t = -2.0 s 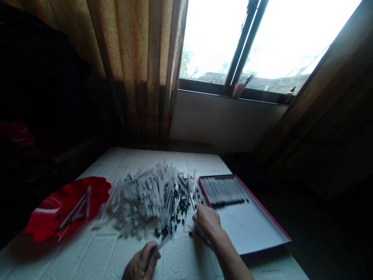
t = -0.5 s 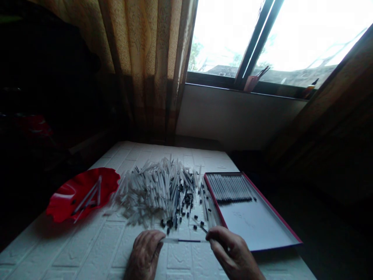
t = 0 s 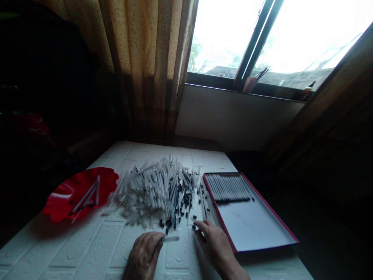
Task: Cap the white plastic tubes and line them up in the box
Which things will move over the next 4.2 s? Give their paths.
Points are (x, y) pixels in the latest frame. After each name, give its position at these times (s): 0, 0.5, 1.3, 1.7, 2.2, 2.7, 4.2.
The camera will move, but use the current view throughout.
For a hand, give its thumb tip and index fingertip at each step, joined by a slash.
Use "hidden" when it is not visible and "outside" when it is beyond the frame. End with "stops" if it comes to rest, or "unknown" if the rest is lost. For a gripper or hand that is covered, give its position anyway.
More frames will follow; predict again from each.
small black end plug: (194, 227) (188, 236) (183, 239) (181, 238) hidden hidden (182, 241)
right hand: (201, 231)/(192, 226) (187, 233)/(184, 229) (183, 239)/(181, 239) (185, 239)/(179, 241) unknown

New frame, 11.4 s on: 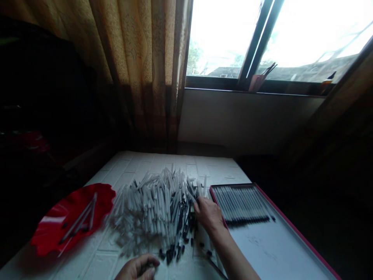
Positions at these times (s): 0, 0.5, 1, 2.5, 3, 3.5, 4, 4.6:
translucent white pen tube: (192, 198) (176, 227) (152, 272) outside outside outside outside outside
thin black ink refill: hidden hidden (179, 250) outside hidden hidden hidden hidden
small black end plug: hidden hidden hidden (187, 254) (190, 252) outside outside outside

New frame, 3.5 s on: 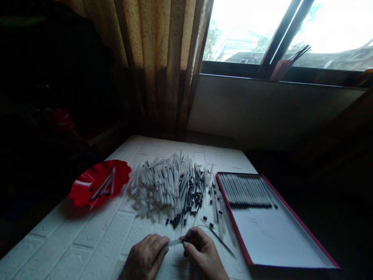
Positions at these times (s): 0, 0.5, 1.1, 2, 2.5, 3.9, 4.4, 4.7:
right hand: (181, 244)/(186, 241) (182, 245)/(183, 243) (184, 249)/(181, 247) (186, 248)/(183, 252) (182, 243)/(185, 254) (186, 250)/(183, 250) (183, 244)/(186, 255) (184, 244)/(186, 255)

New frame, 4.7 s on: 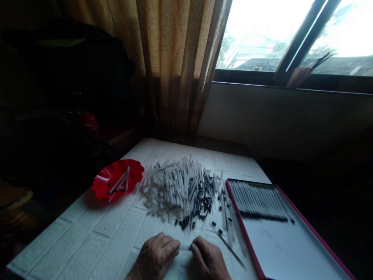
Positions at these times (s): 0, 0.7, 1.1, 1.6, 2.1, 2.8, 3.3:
translucent white pen tube: (182, 248) (180, 244) (182, 245) (191, 231) (190, 245) (182, 254) (184, 259)
clear pen cap: hidden hidden hidden (152, 210) (164, 235) (171, 250) (172, 254)
left hand: (177, 250)/(181, 248) (176, 246)/(176, 245) (175, 246)/(173, 246) (155, 209)/(153, 207) (162, 237)/(163, 231) (168, 252)/(173, 249) (175, 258)/(176, 264)
right hand: (193, 245)/(194, 257) (195, 239)/(197, 253) (196, 247)/(193, 233) (198, 244)/(192, 235) (194, 251)/(188, 246) (190, 260)/(184, 258) (191, 266)/(189, 269)

